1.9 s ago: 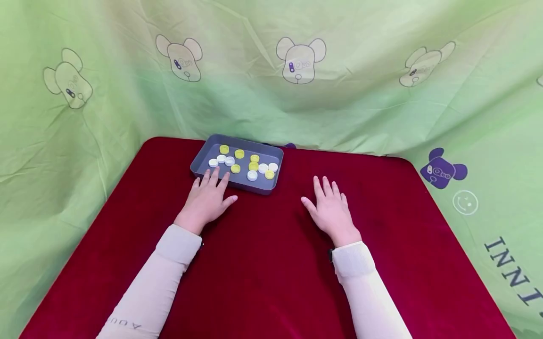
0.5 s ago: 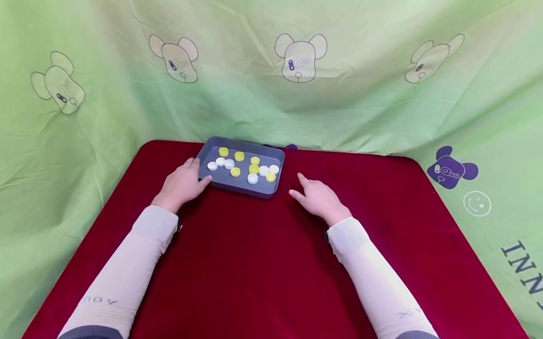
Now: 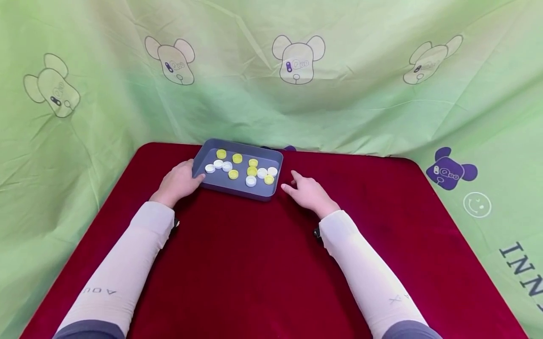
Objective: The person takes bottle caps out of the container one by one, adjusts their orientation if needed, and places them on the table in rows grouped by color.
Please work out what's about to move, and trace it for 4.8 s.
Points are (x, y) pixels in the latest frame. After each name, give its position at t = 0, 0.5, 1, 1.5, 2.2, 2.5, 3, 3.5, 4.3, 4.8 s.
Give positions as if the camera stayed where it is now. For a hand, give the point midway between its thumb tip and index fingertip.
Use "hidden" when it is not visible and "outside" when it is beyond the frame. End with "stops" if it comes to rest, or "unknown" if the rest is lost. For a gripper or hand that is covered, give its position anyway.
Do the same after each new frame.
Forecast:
gray rectangular tray: (236, 170) (236, 170) (236, 170) (239, 172) (249, 177) (255, 180) (262, 183) (268, 187) (276, 191) (279, 191)
white bottle cap: (210, 169) (210, 169) (210, 169) (213, 172) (222, 179) (227, 182) (234, 186) (239, 190) (246, 195) (250, 195)
white bottle cap: (218, 164) (218, 164) (218, 164) (221, 167) (230, 174) (235, 177) (241, 179) (247, 183) (253, 188) (256, 188)
white bottle cap: (227, 166) (227, 166) (227, 166) (230, 169) (240, 175) (245, 178) (251, 181) (256, 184) (263, 190) (267, 189)
left hand: (201, 166) (198, 168) (196, 167) (198, 171) (207, 180) (213, 184) (220, 188) (225, 193) (233, 200) (237, 200)
right hand: (292, 179) (285, 177) (280, 182) (285, 187) (297, 186) (304, 188) (312, 190) (319, 192) (328, 196) (332, 197)

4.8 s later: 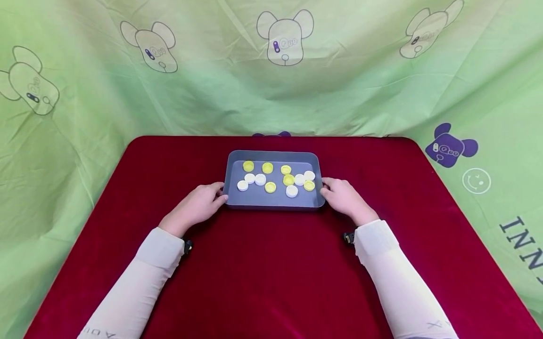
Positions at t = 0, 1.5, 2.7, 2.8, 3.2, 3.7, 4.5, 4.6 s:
left hand: (230, 192) (235, 175) (252, 184) (252, 185) (251, 185) (254, 187) (252, 195) (252, 195)
right hand: (327, 183) (326, 167) stops

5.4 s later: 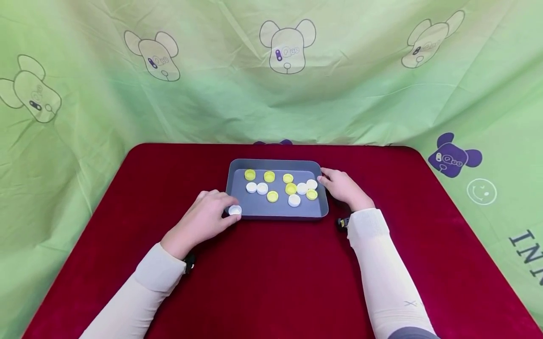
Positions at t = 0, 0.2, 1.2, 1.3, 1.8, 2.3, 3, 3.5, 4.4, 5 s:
white bottle cap: (235, 210) (234, 213) (221, 227) stops
left hand: (243, 213) (242, 215) (228, 231) (229, 231) (228, 230) (229, 222) (245, 195) (254, 191) (259, 187) (258, 188)

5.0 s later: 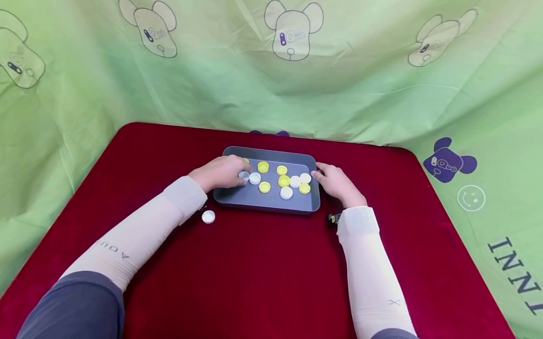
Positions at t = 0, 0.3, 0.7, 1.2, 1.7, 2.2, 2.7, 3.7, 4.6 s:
white bottle cap: (243, 176) (244, 177) (243, 176) (241, 175) (242, 178) (244, 180) (243, 183) (234, 189) (231, 192)
left hand: (252, 179) (251, 179) (251, 179) (250, 176) (250, 180) (251, 183) (249, 186) (242, 191) (238, 194)

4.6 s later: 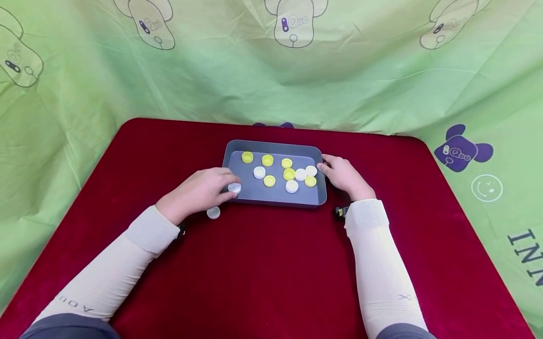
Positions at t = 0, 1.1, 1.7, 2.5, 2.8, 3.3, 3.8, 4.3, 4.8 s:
white bottle cap: (234, 188) (231, 201) (230, 207) (230, 213) stops
left hand: (241, 190) (239, 203) (237, 209) (235, 216) (236, 216) (237, 217) (237, 217) (237, 217) (239, 211)

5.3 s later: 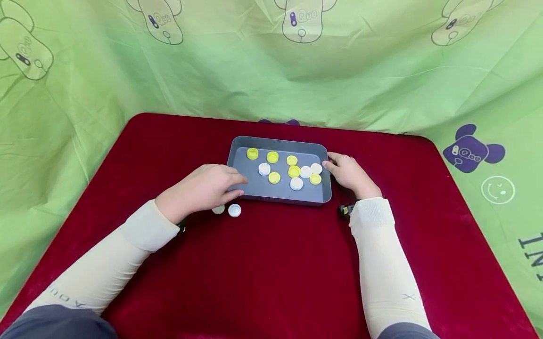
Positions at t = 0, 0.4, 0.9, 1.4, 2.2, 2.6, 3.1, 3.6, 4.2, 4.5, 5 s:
left hand: (248, 189) (251, 182) (258, 177) (264, 174) (271, 170) (272, 169) (275, 170) stops

